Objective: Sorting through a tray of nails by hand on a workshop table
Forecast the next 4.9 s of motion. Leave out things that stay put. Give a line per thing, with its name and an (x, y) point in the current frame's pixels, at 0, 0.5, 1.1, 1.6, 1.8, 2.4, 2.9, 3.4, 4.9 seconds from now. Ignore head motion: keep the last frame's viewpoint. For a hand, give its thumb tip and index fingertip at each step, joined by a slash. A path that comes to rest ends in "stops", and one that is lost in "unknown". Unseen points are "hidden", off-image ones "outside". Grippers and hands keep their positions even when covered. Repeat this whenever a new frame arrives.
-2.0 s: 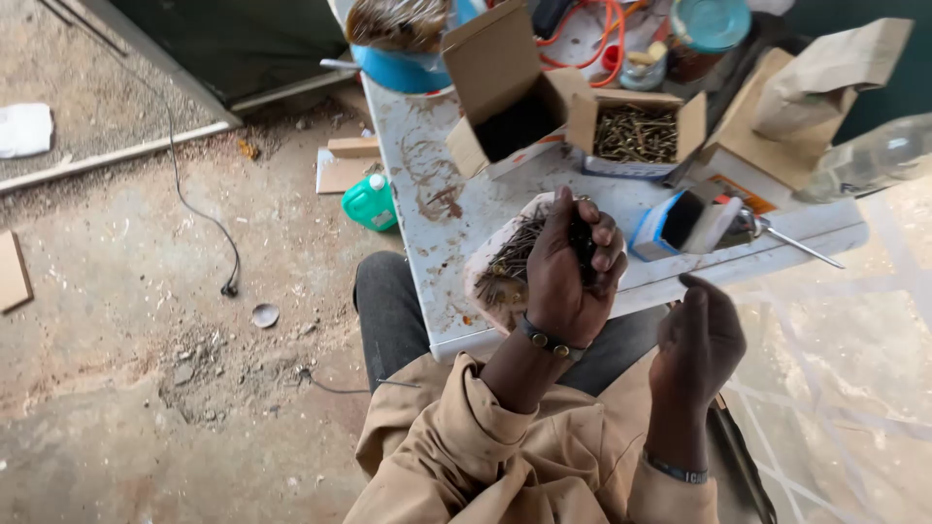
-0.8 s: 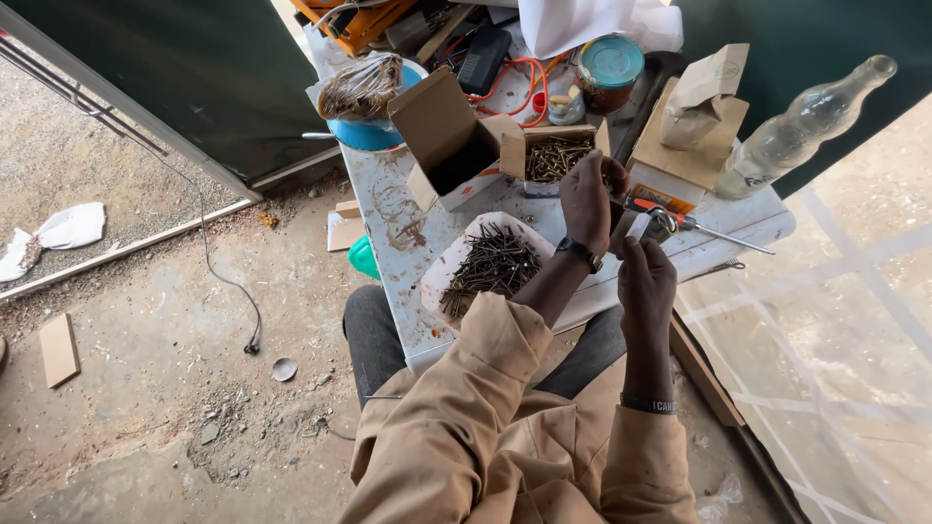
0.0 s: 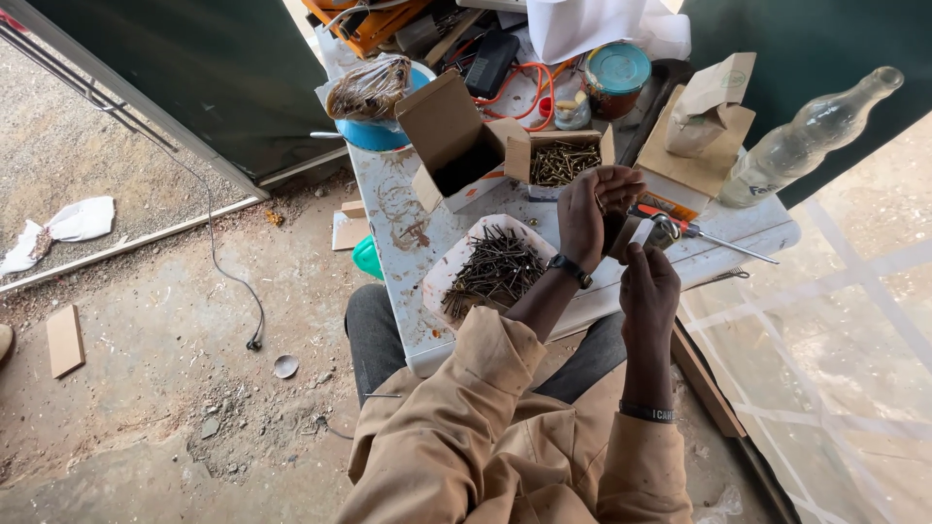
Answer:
small blue and white carton: (626, 236) (622, 237) (612, 237) (600, 234) stops
few dark screws: hidden hidden hidden hidden hidden (434, 342) (477, 156) hidden hidden
left hand: (597, 173)/(633, 172) (605, 177)/(615, 156) (599, 203)/(618, 168) (438, 248)/(439, 226) (412, 281)/(410, 259) (407, 284)/(418, 262) (401, 279)/(418, 259) (405, 278)/(420, 259) (405, 290)/(415, 261)
right hand: (634, 244)/(623, 264) (634, 245)/(621, 263) (630, 243)/(618, 262) (624, 268)/(603, 289) (604, 281)/(594, 284) (465, 307)/(414, 303) (518, 111)/(473, 119) (262, 153)/(286, 200) (496, 313)/(496, 320)

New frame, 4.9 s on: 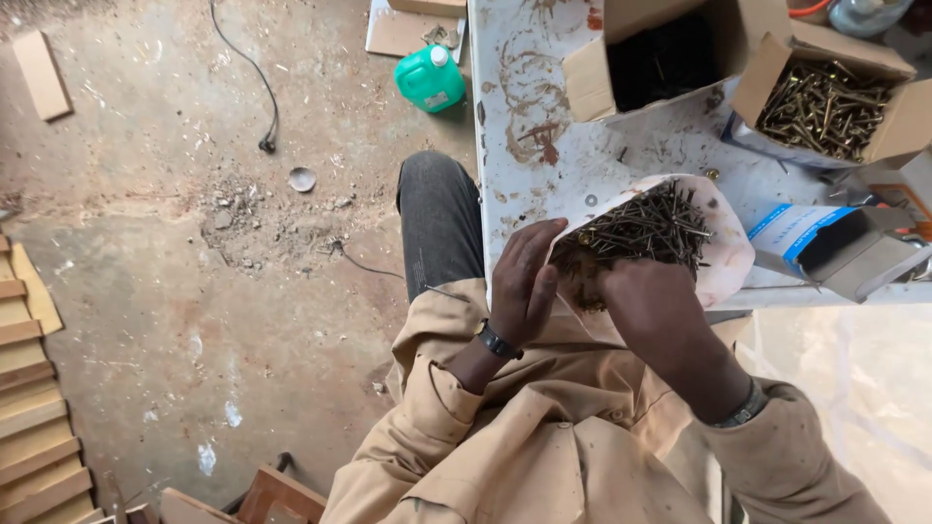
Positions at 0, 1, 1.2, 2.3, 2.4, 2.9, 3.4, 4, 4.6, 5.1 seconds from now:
white plastic tray of nails: (652, 245) (639, 255) (634, 255) (652, 248) (652, 252) (664, 255) (663, 262) (654, 256) stops
left hand: (546, 269)/(563, 222) (537, 269)/(556, 222) (545, 271)/(553, 228) (611, 353)/(598, 328) (613, 354)/(599, 332) (715, 300)/(713, 296) (703, 275)/(679, 276) (682, 270)/(672, 256) (642, 238)/(635, 246) (644, 237)/(653, 253)
right hand: (619, 287)/(616, 294) (663, 295)/(642, 279) (688, 304)/(642, 254) (634, 308)/(631, 294) (637, 325)/(626, 312) (740, 308)/(717, 315) (664, 369)/(684, 348) (684, 355)/(686, 347) (678, 290)/(671, 300) (660, 266)/(662, 283)

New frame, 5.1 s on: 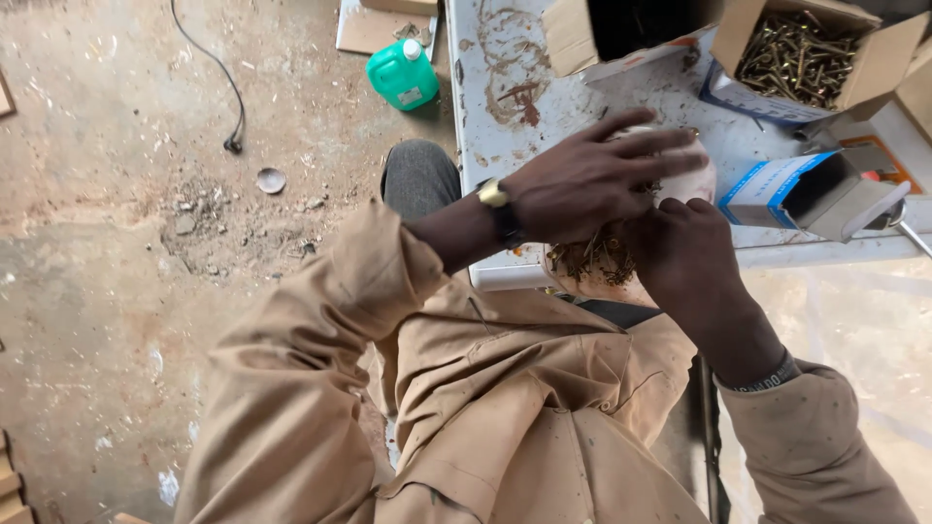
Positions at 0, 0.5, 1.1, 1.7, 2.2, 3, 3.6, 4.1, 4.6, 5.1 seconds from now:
left hand: (624, 193)/(633, 210) (565, 258)/(567, 191) (585, 327)/(547, 220) (581, 324)/(574, 255) (574, 320)/(565, 255) (573, 315)/(562, 254) (553, 273)/(564, 253) (573, 308)/(562, 253) (556, 273)/(562, 257) (559, 272)/(563, 257)
right hand: (640, 228)/(643, 245) (618, 277)/(617, 278) (617, 257)/(603, 250) (603, 267)/(586, 266) (622, 273)/(613, 258) (674, 248)/(652, 248) (615, 286)/(607, 280) (596, 281)/(588, 277) (607, 277)/(602, 265) (642, 239)/(636, 229)

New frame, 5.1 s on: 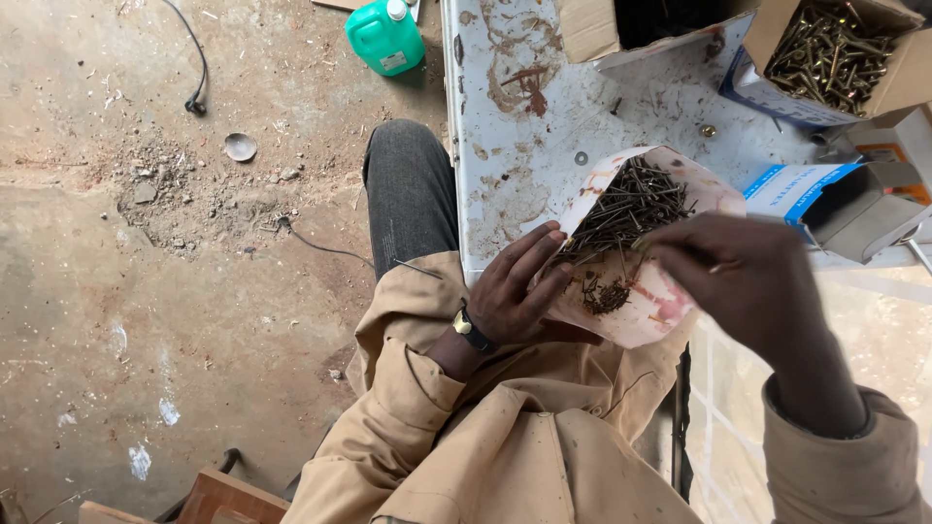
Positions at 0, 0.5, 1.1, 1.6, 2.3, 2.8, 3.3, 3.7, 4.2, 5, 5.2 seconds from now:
white plastic tray of nails: (644, 242) (646, 240) (659, 236) (662, 234) (651, 232) (652, 239) (650, 238) (651, 237) (653, 235) stops
left hand: (560, 280)/(567, 267) (580, 318)/(566, 263) (589, 326)/(578, 262) (594, 335)/(580, 264) (553, 280)/(572, 259) (568, 280)/(569, 273) stops
right hand: (653, 251)/(648, 240) (686, 249)/(682, 255) (608, 283)/(593, 272) (606, 289)/(584, 286) (606, 291)/(590, 288) (644, 305)/(627, 300) (667, 305)/(645, 293) (652, 294)/(641, 299) (673, 278)/(656, 285) (618, 295)/(603, 294) (618, 288)/(601, 292)

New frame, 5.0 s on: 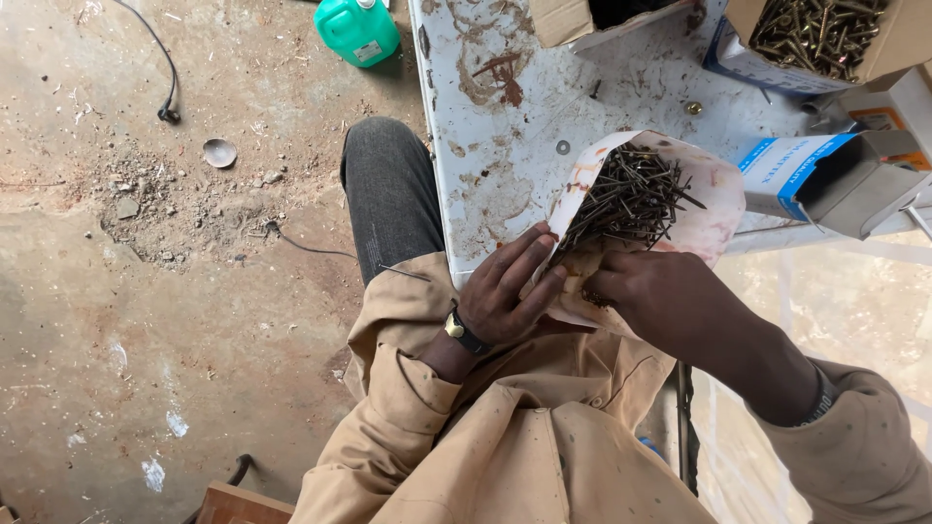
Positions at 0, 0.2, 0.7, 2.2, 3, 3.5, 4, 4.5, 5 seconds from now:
white plastic tray of nails: (642, 226) (643, 226) (646, 226) (657, 218) (656, 212) (657, 218) stops
handful of short nails: (594, 295) (598, 294) (603, 297) hidden hidden hidden (756, 385) (711, 478) (620, 419)
left hand: (558, 281)/(569, 271) (560, 275)/(571, 270) (560, 283)/(575, 271) (587, 316)/(559, 247) (599, 301)/(557, 240) (605, 306)/(569, 242) (641, 385)/(646, 363) (591, 302)/(654, 268) (589, 297)/(642, 267)
right hand: (610, 289)/(595, 289) (610, 281)/(593, 286) (627, 293)/(597, 294) (594, 291)/(593, 298) (587, 292)/(612, 293) (633, 271)/(655, 312) (739, 291)/(735, 275) (807, 383)/(735, 309) (796, 385)/(710, 315)

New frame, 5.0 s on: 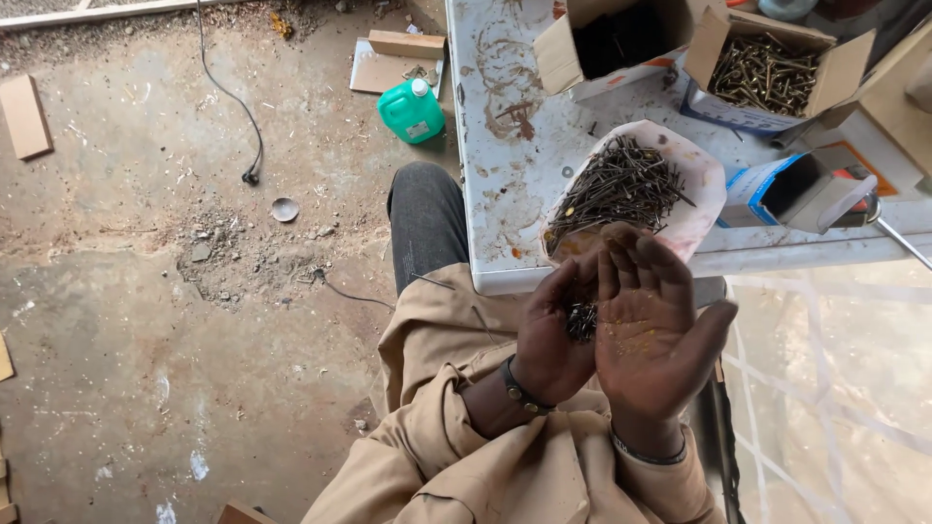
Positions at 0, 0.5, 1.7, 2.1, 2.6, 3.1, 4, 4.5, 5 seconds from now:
small blue and white carton: (786, 194) (786, 194) (786, 194) (786, 194) (786, 194) (778, 193) (678, 326) (790, 287) (785, 188)
handful of short nails: (581, 320) (499, 290) (554, 325) (572, 324) (562, 303) (561, 295) hidden hidden hidden
left hand: (573, 262)/(614, 237) (483, 241)/(522, 211) (534, 270)/(597, 242) (535, 256)/(615, 238) (541, 243)/(593, 259) (539, 238)/(594, 250) (683, 262)/(812, 258) (550, 200)/(573, 169) (548, 207)/(569, 172)
right hand: (730, 305)/(654, 248) (912, 413)/(921, 392) (628, 320)/(630, 320) (771, 349)/(794, 338) (731, 287)/(793, 274) (703, 214)/(797, 184) (635, 336)/(700, 283) (720, 298)/(828, 242) (718, 192)/(818, 176)

